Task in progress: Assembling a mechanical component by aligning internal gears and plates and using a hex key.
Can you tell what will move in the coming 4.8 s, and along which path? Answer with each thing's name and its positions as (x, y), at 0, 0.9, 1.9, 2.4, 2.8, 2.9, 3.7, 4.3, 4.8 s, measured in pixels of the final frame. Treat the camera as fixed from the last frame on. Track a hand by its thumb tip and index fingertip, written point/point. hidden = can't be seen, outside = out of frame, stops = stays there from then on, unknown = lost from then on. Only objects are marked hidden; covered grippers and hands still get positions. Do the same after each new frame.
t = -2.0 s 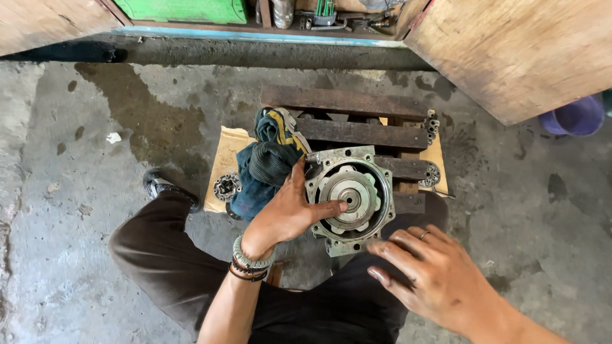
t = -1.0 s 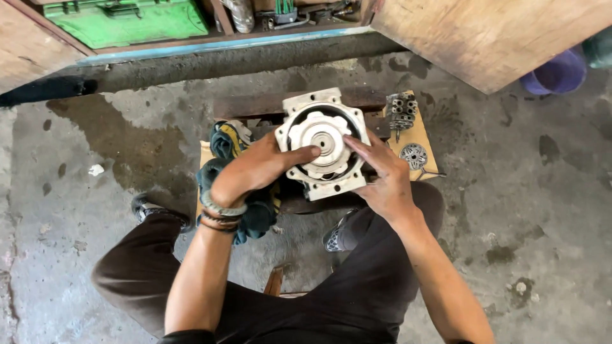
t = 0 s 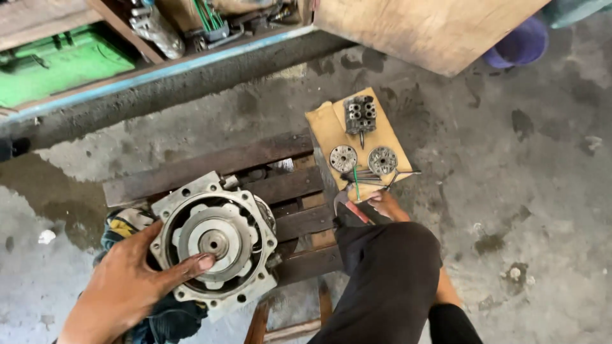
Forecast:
metal housing with inner gear plate: (214, 245) (182, 269) (214, 230) (203, 230) (204, 231) (203, 230) (215, 231) (206, 230) (225, 230)
green hex key: (356, 182) (360, 167) (261, 244) (117, 270) (58, 275) (42, 274) outside outside (43, 340)
left hand: (207, 258)/(152, 228) (129, 293)/(102, 275) (213, 245)/(158, 174) (202, 250)/(168, 179) (202, 250)/(171, 181) (201, 249)/(170, 181) (215, 248)/(165, 184) (210, 248)/(201, 195) (232, 258)/(237, 206)
right hand: (372, 196)/(371, 191) (358, 194)/(364, 192) (428, 225)/(413, 216) (328, 284)/(320, 275) (281, 296)/(286, 285) (269, 293)/(274, 285) (262, 286)/(258, 278) (323, 271)/(320, 268) (362, 262)/(363, 253)

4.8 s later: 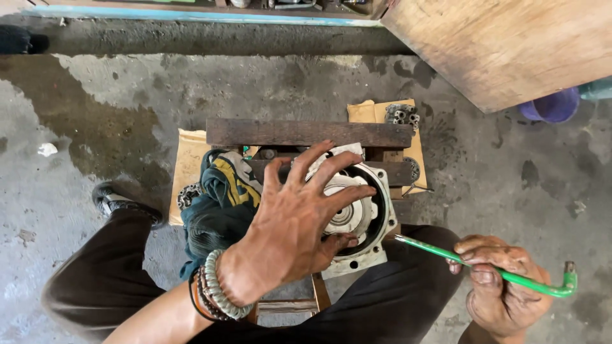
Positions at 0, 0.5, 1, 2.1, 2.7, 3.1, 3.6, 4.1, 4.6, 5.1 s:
metal housing with inner gear plate: (349, 208) (352, 208) (353, 204) (347, 192) (343, 193) (340, 193) (343, 195) (339, 195) (341, 193) (336, 196)
green hex key: (488, 268) (462, 253) (467, 242) (391, 232) (396, 232) (392, 226) stops
left hand: (348, 237)/(371, 189) (357, 234)/(371, 184) (334, 218)/(356, 176) (344, 223)/(365, 164) (345, 216)/(364, 160) (341, 221)/(360, 168) (328, 225)/(371, 185) (321, 203)/(364, 196) (341, 198)/(366, 190) (315, 198)/(367, 200)
right hand: (480, 266)/(479, 258) (435, 246)/(436, 240) (454, 241)/(460, 231) (358, 234)/(371, 234) (369, 233)/(381, 218) (365, 229)/(378, 221) (362, 233)/(378, 223) (362, 233)/(375, 222) (362, 232)/(374, 220) (362, 236)/(370, 222)

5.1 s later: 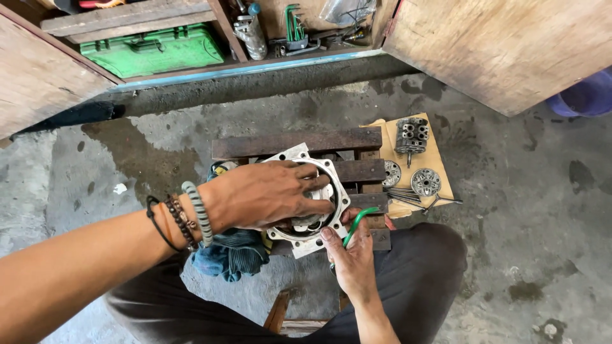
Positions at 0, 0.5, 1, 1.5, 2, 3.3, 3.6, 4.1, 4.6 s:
metal housing with inner gear plate: (303, 200) (306, 201) (305, 200) (310, 201) (312, 205) (311, 203) (310, 205) (314, 209) (316, 207)
green hex key: (354, 226) (356, 226) (357, 226) (360, 220) (359, 219) (312, 199) (304, 206) (303, 214) (299, 226)
left hand: (285, 203)/(332, 202) (283, 183)/(274, 179) (291, 216)/(275, 177) (290, 225)/(271, 179) (284, 229)/(273, 187) (305, 251)/(275, 183) (312, 239)/(277, 186) (310, 239)/(279, 189) (308, 241)/(284, 190)
right hand: (327, 233)/(339, 223) (327, 235)/(343, 224) (327, 237)/(343, 226) (331, 235)/(335, 212) (338, 232)/(336, 216) (324, 227)/(305, 193) (324, 232)/(295, 185) (334, 221)/(297, 182) (330, 196)/(297, 172)

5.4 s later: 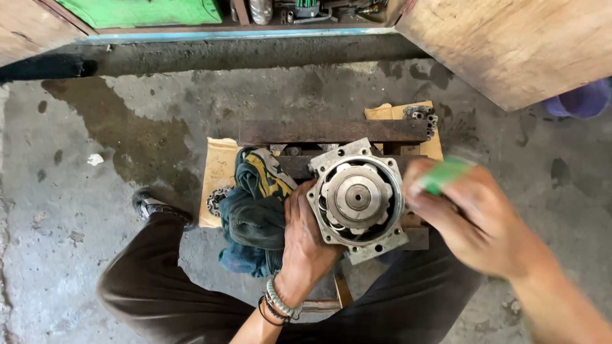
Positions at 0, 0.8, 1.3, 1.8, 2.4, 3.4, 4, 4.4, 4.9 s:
green hex key: (442, 177) (398, 282) (386, 270) (410, 257) (382, 194) (375, 199) (372, 200) (375, 199) (379, 202)
left hand: (350, 226)/(319, 180) (356, 229)/(315, 179) (350, 226)/(313, 177) (351, 237)/(316, 177) (348, 239)/(306, 175) (357, 223)/(312, 175) (358, 217)/(316, 177) (362, 228)/(317, 181) (364, 227)/(318, 181)
right hand: (406, 210)/(400, 209) (367, 273)/(372, 263) (354, 255)/(359, 246) (414, 263)/(390, 245) (361, 217)/(352, 177) (358, 234)/(359, 163) (351, 227)/(361, 161) (360, 236)/(361, 165) (359, 237)/(365, 167)

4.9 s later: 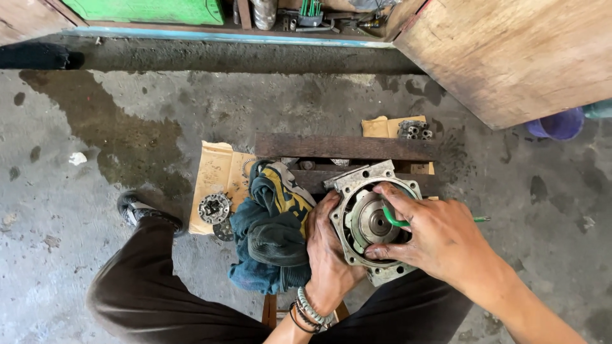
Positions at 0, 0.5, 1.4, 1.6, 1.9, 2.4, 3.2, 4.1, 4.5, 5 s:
metal housing with inner gear plate: (378, 221) (379, 219) (376, 222) (375, 222) (376, 222) (378, 224) (381, 213) (384, 207) stops
green hex key: (398, 222) (392, 217) (383, 231) (381, 233) (377, 233) (388, 219) (437, 237) (407, 235) (407, 227) (410, 203)
left hand: (379, 246)/(337, 199) (376, 249)/(337, 197) (377, 245)/(337, 199) (376, 243)/(338, 200) (377, 243)/(336, 201) (374, 253)/(334, 202) (364, 231)/(337, 189) (367, 234)/(346, 186) (369, 237)/(352, 182) (372, 234)/(356, 180)
right hand: (377, 257)/(383, 187) (382, 257)/(383, 181) (376, 257)/(381, 198) (374, 254)/(381, 207) (373, 253)/(382, 210) (378, 247)/(382, 210) (426, 243)/(416, 227) (406, 245)/(409, 235) (402, 234)/(408, 224) (406, 208)/(413, 202)

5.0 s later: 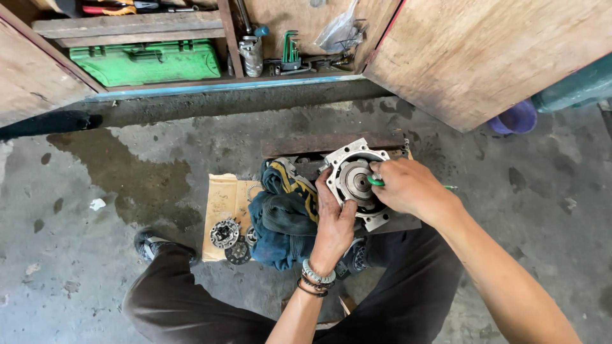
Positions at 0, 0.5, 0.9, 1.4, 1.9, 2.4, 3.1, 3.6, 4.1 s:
green hex key: (379, 182) (378, 176) (380, 171) (380, 171) (382, 173) (385, 176) (408, 180) (400, 211) (403, 161)
left hand: (352, 206)/(334, 168) (353, 206)/(335, 168) (353, 207)/(336, 168) (352, 204)/(334, 167) (351, 202)/(335, 165) (355, 201)/(329, 168) (343, 211)/(360, 184) (344, 215)/(356, 176) (354, 214)/(351, 177)
right hand: (375, 185)/(382, 183) (371, 182)/(373, 172) (370, 180)/(372, 175) (370, 179)/(372, 174) (371, 180)/(375, 175) (365, 192)/(375, 167) (390, 191)/(390, 169) (388, 209)/(383, 201) (422, 140)/(397, 124)

